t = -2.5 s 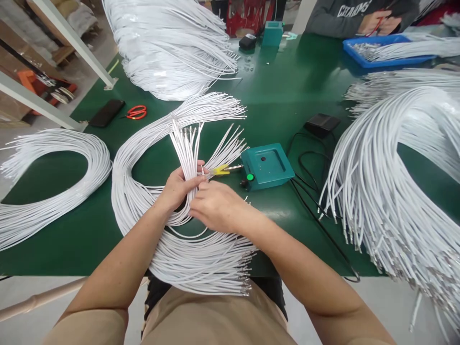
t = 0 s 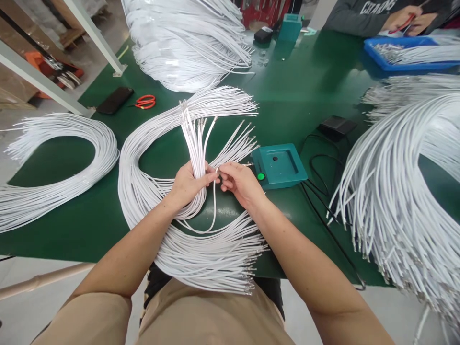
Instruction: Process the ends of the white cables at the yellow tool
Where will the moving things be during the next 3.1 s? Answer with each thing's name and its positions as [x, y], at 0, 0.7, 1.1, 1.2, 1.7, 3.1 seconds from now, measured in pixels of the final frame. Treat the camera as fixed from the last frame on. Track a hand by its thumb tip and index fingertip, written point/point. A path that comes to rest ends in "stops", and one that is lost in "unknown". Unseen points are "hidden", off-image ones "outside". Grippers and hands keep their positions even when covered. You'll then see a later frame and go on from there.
left hand: [219, 176]/[209, 170] [217, 175]/[209, 168] [217, 176]/[218, 160] [217, 176]/[217, 159] [218, 177]/[217, 157] [222, 173]/[217, 164]
right hand: [219, 167]/[224, 172] [219, 165]/[218, 170] [222, 165]/[218, 171] [222, 162]/[217, 166] [222, 169]/[220, 171] [237, 166]/[234, 169]

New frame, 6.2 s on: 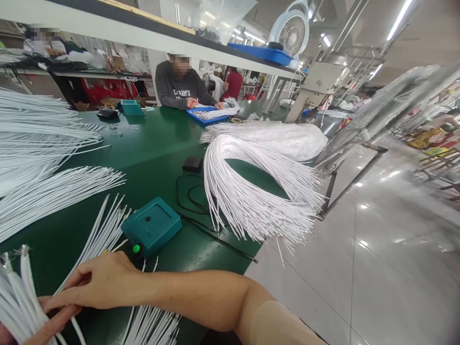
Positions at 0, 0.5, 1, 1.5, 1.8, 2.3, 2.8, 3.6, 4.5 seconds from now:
bunch of white cables: hidden hidden hidden [8, 310] [1, 310] [25, 297] [34, 289] [10, 304] outside
single white cable: [78, 331] [71, 327] outside [61, 336] [59, 337] [75, 325] [82, 319] [62, 334] hidden
right hand: [38, 314]/[63, 299] [35, 312]/[58, 293] [50, 282]/[51, 296] [48, 277]/[64, 285] [53, 281]/[49, 287] [87, 253]/[85, 252] [102, 247]/[98, 251] [65, 274]/[67, 265] [46, 298]/[58, 302]

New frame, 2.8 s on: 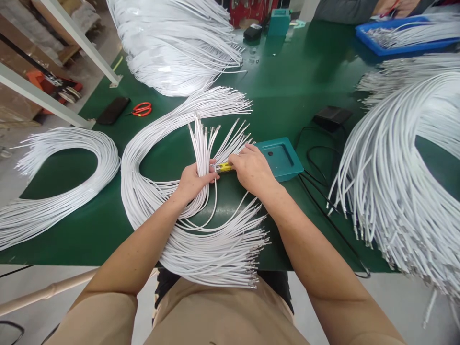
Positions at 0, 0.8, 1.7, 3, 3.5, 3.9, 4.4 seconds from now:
left hand: [218, 174]/[216, 162] [214, 173]/[210, 160] [210, 169]/[208, 165] [216, 179]/[208, 171] [221, 178]/[213, 175] [218, 178]/[209, 171] [216, 177]/[208, 171]
right hand: [237, 163]/[232, 164] [223, 167]/[222, 162] [212, 175]/[215, 182] [213, 165]/[216, 169] [218, 153]/[215, 164] [217, 156]/[215, 168] [216, 160]/[213, 164]

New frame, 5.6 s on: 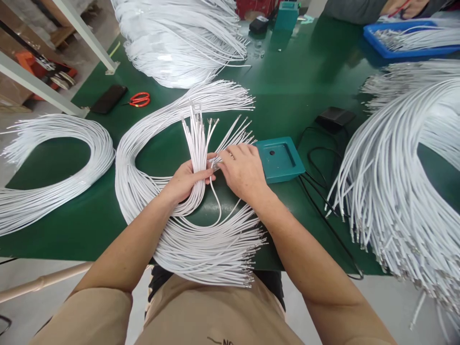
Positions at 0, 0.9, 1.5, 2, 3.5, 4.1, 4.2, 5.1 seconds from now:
left hand: [216, 171]/[216, 157] [218, 172]/[216, 160] [215, 170]/[211, 157] [209, 163]/[209, 158] [213, 170]/[205, 166] [216, 174]/[208, 168] [215, 174]/[207, 167] [214, 170]/[215, 158]
right hand: [224, 162]/[221, 160] [238, 160]/[231, 162] [237, 153]/[237, 147] [199, 222]/[207, 223] [212, 160]/[212, 164] [214, 156]/[218, 169] [214, 156]/[218, 169] [219, 163]/[218, 165]

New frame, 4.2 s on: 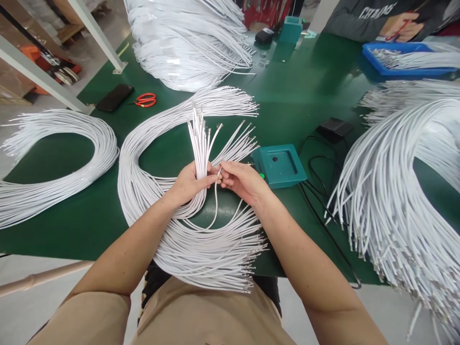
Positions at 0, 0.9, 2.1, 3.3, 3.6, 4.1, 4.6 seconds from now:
single white cable: hidden hidden hidden [211, 188] [216, 194] [215, 200] [215, 200]
left hand: [220, 177]/[212, 170] [218, 173]/[219, 161] [220, 175]/[218, 171] [216, 175]/[215, 167] [213, 169]/[211, 164] [219, 175]/[210, 169] [219, 175]/[210, 170]
right hand: [221, 160]/[224, 173] [224, 167]/[222, 168] [251, 154]/[253, 145] [211, 180]/[217, 192] [215, 172]/[218, 180] [214, 167]/[217, 168] [222, 160]/[227, 173]

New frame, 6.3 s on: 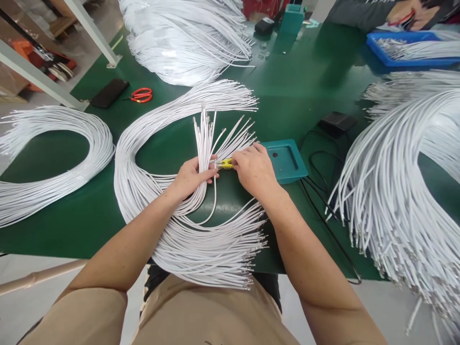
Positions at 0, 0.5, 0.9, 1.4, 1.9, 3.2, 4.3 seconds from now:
left hand: [220, 170]/[218, 158] [219, 173]/[218, 162] [219, 171]/[216, 160] [216, 170]/[213, 155] [216, 173]/[215, 170] [217, 170]/[207, 164] [216, 171]/[216, 152]
right hand: [239, 162]/[235, 164] [239, 159]/[235, 160] [251, 150]/[251, 139] [202, 220]/[203, 224] [222, 156]/[227, 168] [218, 156]/[222, 166] [218, 159]/[217, 161]

